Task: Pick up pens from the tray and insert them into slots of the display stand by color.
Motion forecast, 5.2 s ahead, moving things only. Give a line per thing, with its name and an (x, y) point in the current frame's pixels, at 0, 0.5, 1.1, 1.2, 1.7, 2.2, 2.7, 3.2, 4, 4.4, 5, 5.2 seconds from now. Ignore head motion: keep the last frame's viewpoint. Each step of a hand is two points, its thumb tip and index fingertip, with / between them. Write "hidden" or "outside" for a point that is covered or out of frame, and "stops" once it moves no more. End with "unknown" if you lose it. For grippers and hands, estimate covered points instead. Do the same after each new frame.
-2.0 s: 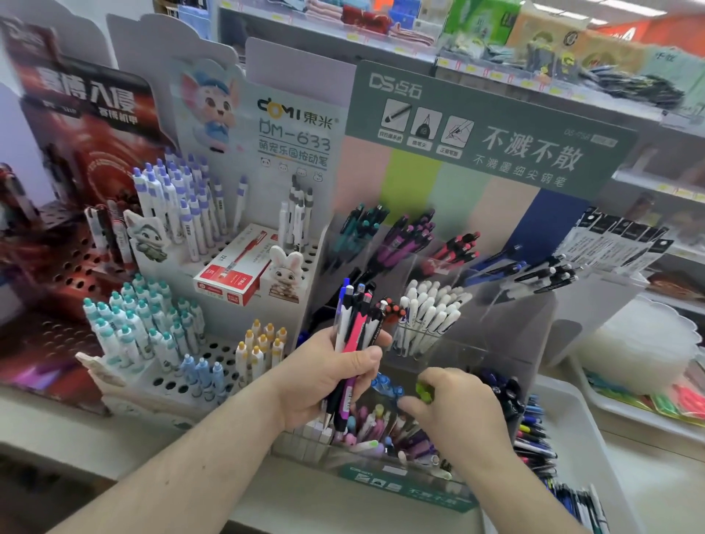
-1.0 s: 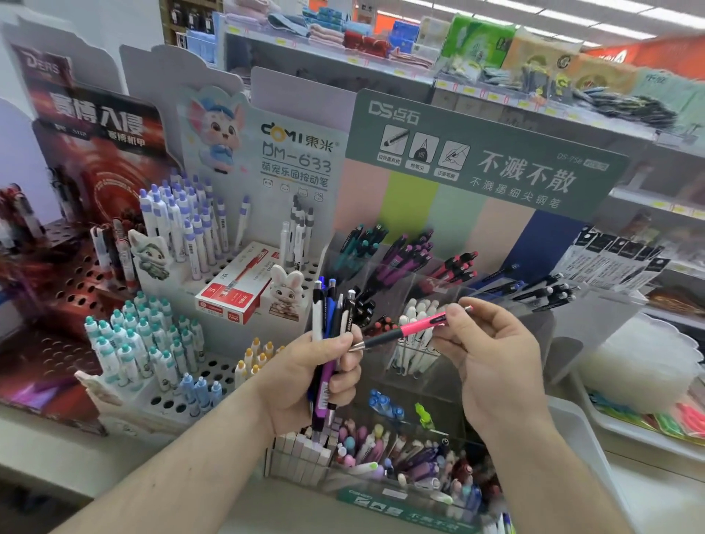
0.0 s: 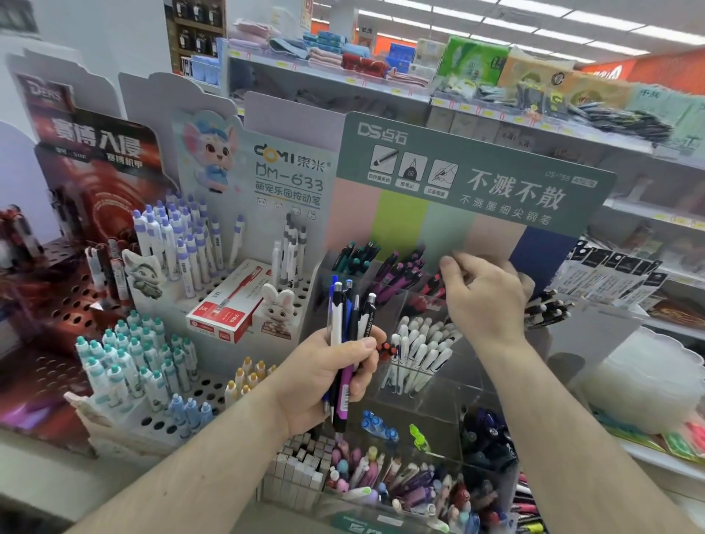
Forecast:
bunch of pink, purple, white and blue pens: (346, 347) (345, 350) (279, 323) (284, 330) (294, 340) (301, 342) (306, 351) (323, 352) (390, 350) (456, 344) (458, 355) (456, 357)
purple and black pen: (347, 374) (353, 376) (348, 331) (356, 325) (405, 280) (409, 236) hidden hidden hidden hidden hidden hidden
pair of white and black pens: hidden hidden hidden hidden (288, 329) (302, 327) (310, 333) (329, 352) (467, 344) (577, 307) (519, 315) (518, 313)
blue and black pen: hidden hidden hidden hidden hidden hidden hidden hidden (394, 341) (458, 336) (464, 349) (461, 351)
clear blue pen: (333, 308) (328, 310) (252, 294) (258, 298) (275, 303) (288, 307) (295, 314) (318, 326) (379, 325) (443, 321) (448, 334) (446, 338)
left hand: (376, 346)/(386, 347) (374, 335)/(388, 333) (292, 291)/(310, 304) (295, 295)/(320, 310) (329, 337)/(322, 325) (341, 337)/(325, 338) (344, 352)/(333, 346) (367, 373)/(352, 374) (440, 350)/(449, 345) (497, 335)/(516, 333) (503, 368)/(504, 356) (497, 369)/(504, 359)
right hand: (450, 255)/(444, 255) (425, 275)/(419, 280) (390, 350)/(384, 332) (405, 338)/(398, 316) (451, 256)/(457, 243) (437, 211)/(442, 205) (396, 250)/(394, 256) (318, 326)/(324, 319) (504, 324)/(503, 315) (634, 292)/(637, 289) (544, 283)/(524, 297) (539, 277)/(512, 291)

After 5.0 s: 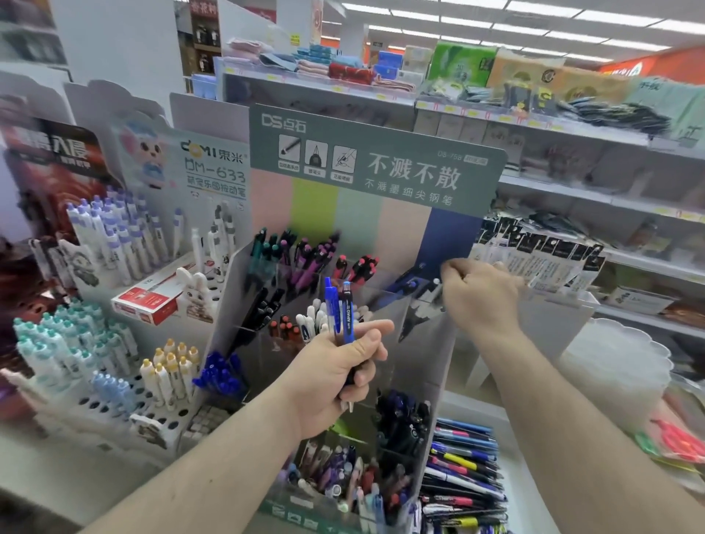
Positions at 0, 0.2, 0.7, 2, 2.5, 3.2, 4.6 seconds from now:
blue and black pen: (348, 325) (347, 327) (357, 342) hidden hidden hidden hidden
clear blue pen: (333, 310) (332, 315) (343, 320) (307, 338) (235, 336) hidden hidden
left hand: (379, 341)/(395, 333) (378, 343)/(394, 336) (388, 357)/(388, 370) (345, 379)/(354, 374) (223, 399)/(238, 385) (242, 393)/(261, 393) outside
right hand: (451, 264)/(435, 279) (439, 257)/(421, 273) (356, 303)/(354, 296) (304, 315)/(302, 304) (239, 328)/(241, 320) (261, 353)/(252, 343) outside

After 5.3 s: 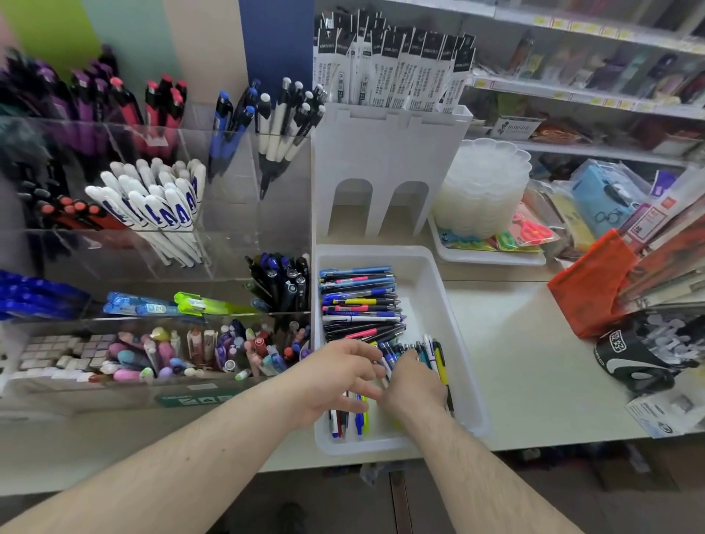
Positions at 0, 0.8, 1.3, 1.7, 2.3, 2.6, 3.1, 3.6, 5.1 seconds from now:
bunch of green, white, blue and teal pens: (413, 367) (413, 371) (412, 376) (419, 362) (270, 286) (208, 281) (127, 283) (50, 265) outside
blue and black pen: hidden hidden hidden hidden hidden hidden (170, 279) (143, 262) (205, 141)
clear blue pen: hidden hidden hidden hidden (256, 272) (197, 263) (121, 248) (40, 229) outside
left hand: (373, 375)/(385, 358) (375, 381)/(382, 364) (372, 377)/(379, 365) (394, 361)/(400, 366) (311, 287)/(346, 281) (256, 269)/(300, 265) (171, 263)/(199, 251) (121, 264)/(106, 259) outside/(34, 146)
right hand: (388, 391)/(413, 355) (384, 395)/(399, 356) (425, 405)/(419, 379) (417, 387)/(416, 344) (287, 347)/(270, 277) (196, 292)/(222, 228) (142, 224)/(163, 165) (150, 189)/(124, 178) (241, 112)/(232, 114)

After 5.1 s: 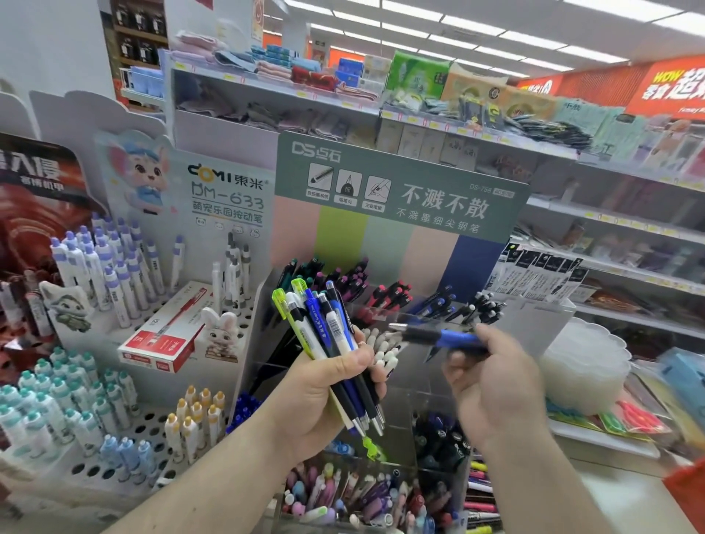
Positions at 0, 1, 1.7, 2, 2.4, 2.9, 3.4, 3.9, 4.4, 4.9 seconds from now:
bunch of green, white, blue and teal pens: (331, 350) (312, 375) (314, 400) (310, 406) (293, 381) (307, 376) (317, 369) (318, 373) (314, 384) (325, 396)
blue and black pen: hidden hidden (339, 374) (349, 387) (389, 374) (411, 362) (464, 304) (420, 300) hidden hidden
pair of white and black pens: hidden hidden hidden hidden hidden (325, 363) (334, 357) (337, 360) (334, 371) (352, 409)
clear blue pen: (321, 328) (307, 349) (315, 376) (312, 378) (275, 359) (306, 353) (312, 343) (317, 348) (316, 359) (338, 372)
left hand: (380, 360)/(370, 339) (356, 384)/(352, 363) (358, 430)/(361, 417) (351, 425)/(358, 407) (330, 387)/(343, 391) (352, 373)/(356, 375) (359, 370)/(361, 360) (360, 375)/(362, 361) (355, 393)/(354, 388) (366, 395)/(374, 412)
right hand: (474, 324)/(477, 329) (411, 286)/(423, 305) (327, 353)/(316, 317) (343, 355)/(344, 341) (403, 340)/(409, 326) (446, 346)/(443, 339) (506, 294)/(512, 284) (435, 279)/(430, 274) (396, 303)/(393, 269) (342, 359)/(344, 360)

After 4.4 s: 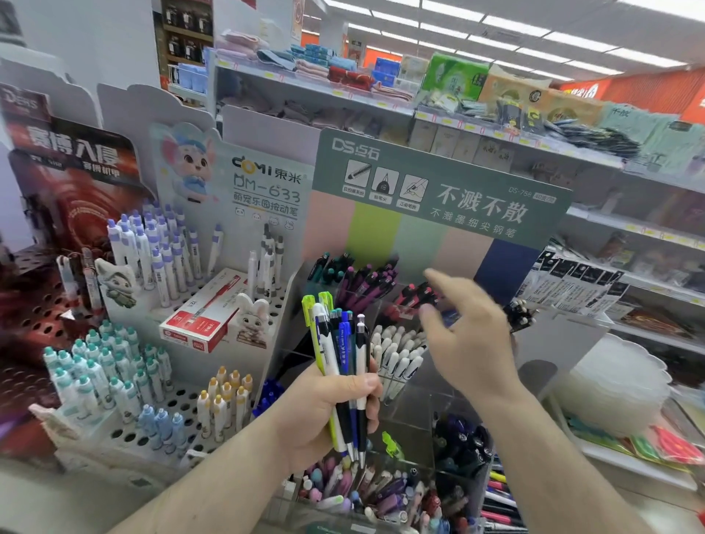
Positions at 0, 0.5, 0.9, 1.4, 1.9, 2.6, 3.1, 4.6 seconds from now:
bunch of green, white, blue and teal pens: (342, 374) (352, 386) (341, 375) (383, 376) (401, 368) (433, 361) (409, 360) (386, 381)
pair of white and black pens: (361, 363) (379, 404) (448, 391) (481, 376) (514, 371) (624, 300) (507, 322) (498, 338)
clear blue pen: (345, 350) (366, 364) (350, 353) (395, 358) (406, 342) (439, 336) (418, 335) (400, 356)
left hand: (381, 386)/(380, 382) (393, 389)/(399, 406) (380, 381)/(387, 375) (438, 391)/(417, 378) (436, 363)/(430, 357) (475, 356)/(458, 358) (452, 360)/(435, 357) (429, 385)/(422, 376)
right hand: (426, 302)/(425, 268) (370, 352)/(372, 354) (466, 336)/(460, 353) (515, 356)/(508, 369) (531, 353)/(524, 358) (632, 278)/(642, 275) (504, 272)/(500, 293) (511, 288)/(504, 278)

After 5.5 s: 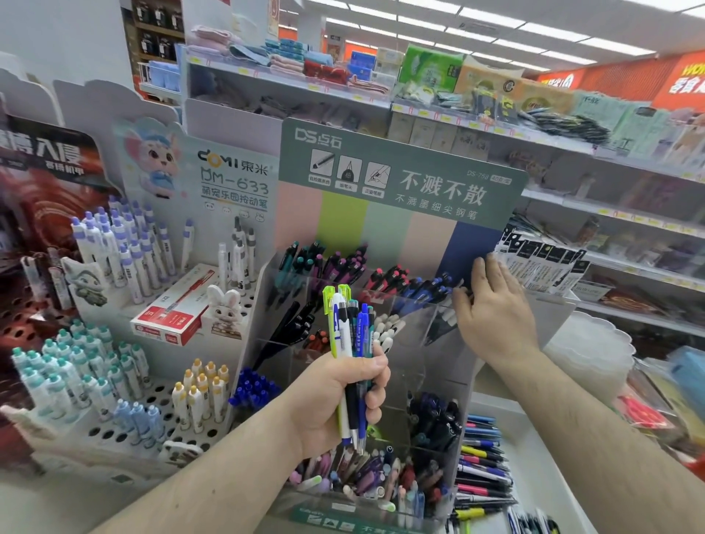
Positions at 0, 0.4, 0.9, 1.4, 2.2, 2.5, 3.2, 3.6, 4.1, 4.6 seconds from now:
bunch of green, white, blue and teal pens: (349, 366) (349, 369) (339, 368) (291, 355) (175, 354) (148, 364) (177, 380) (187, 383) (202, 387) (221, 391)
clear blue pen: (363, 341) (366, 347) (361, 350) (377, 347) (322, 341) (291, 354) hidden hidden hidden hidden
teal and black pens: hidden hidden hidden (305, 343) (186, 339) (163, 345) (192, 360) (203, 363) (219, 369) (248, 386)
left hand: (391, 366)/(385, 359) (388, 386)/(383, 381) (379, 385)/(383, 373) (333, 358)/(335, 365) (209, 346)/(211, 347) (190, 359)/(191, 354) (218, 381)/(212, 376) (228, 386)/(223, 381) (241, 406)/(235, 401) (259, 387)/(263, 398)
right hand: (457, 284)/(479, 260) (418, 290)/(410, 282) (350, 338)/(356, 314) (402, 314)/(412, 305) (359, 326)/(363, 312) (307, 347)/(307, 325) (272, 363)/(270, 352) (273, 365)/(268, 366) (219, 340)/(218, 303) (247, 347)/(257, 339)

